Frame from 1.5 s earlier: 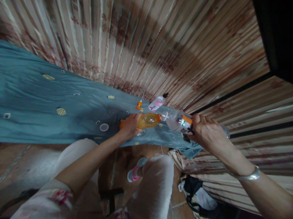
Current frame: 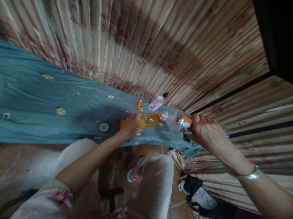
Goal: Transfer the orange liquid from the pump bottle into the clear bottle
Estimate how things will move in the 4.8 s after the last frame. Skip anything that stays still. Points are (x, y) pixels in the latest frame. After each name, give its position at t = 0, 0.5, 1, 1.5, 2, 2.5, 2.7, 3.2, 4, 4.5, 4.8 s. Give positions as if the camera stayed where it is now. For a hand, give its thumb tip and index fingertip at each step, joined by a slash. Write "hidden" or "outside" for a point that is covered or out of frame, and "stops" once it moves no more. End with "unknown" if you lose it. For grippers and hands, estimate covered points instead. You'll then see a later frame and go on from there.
right hand: (190, 132)/(195, 123) (190, 131)/(195, 123) (190, 131)/(195, 122) (190, 131)/(194, 122) (191, 131)/(195, 123) (190, 131)/(195, 123) (190, 130)/(196, 123) (191, 132)/(195, 119) (190, 130)/(196, 110) (190, 130)/(193, 110) (191, 130)/(192, 110)

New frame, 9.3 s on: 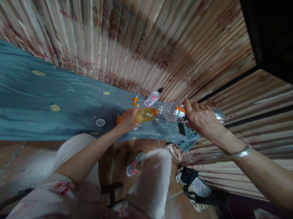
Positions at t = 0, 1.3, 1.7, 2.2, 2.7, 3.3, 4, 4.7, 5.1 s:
right hand: (189, 119)/(186, 101) (189, 118)/(186, 101) (189, 117)/(186, 98) (188, 117)/(185, 97) stops

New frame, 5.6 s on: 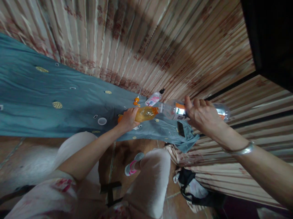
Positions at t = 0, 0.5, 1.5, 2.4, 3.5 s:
large clear plastic bottle with orange label: (193, 111) (193, 110) (194, 109) (194, 106) (196, 98)
right hand: (191, 115)/(188, 98) (191, 114)/(187, 97) (191, 112)/(186, 95) (189, 105)/(185, 88) (185, 99)/(178, 83)

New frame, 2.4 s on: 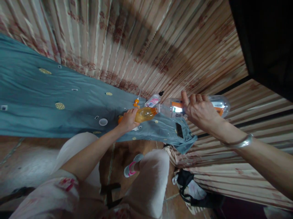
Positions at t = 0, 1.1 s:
large clear plastic bottle with orange label: (192, 108) (194, 100)
right hand: (187, 107)/(184, 91) (184, 101)/(177, 86)

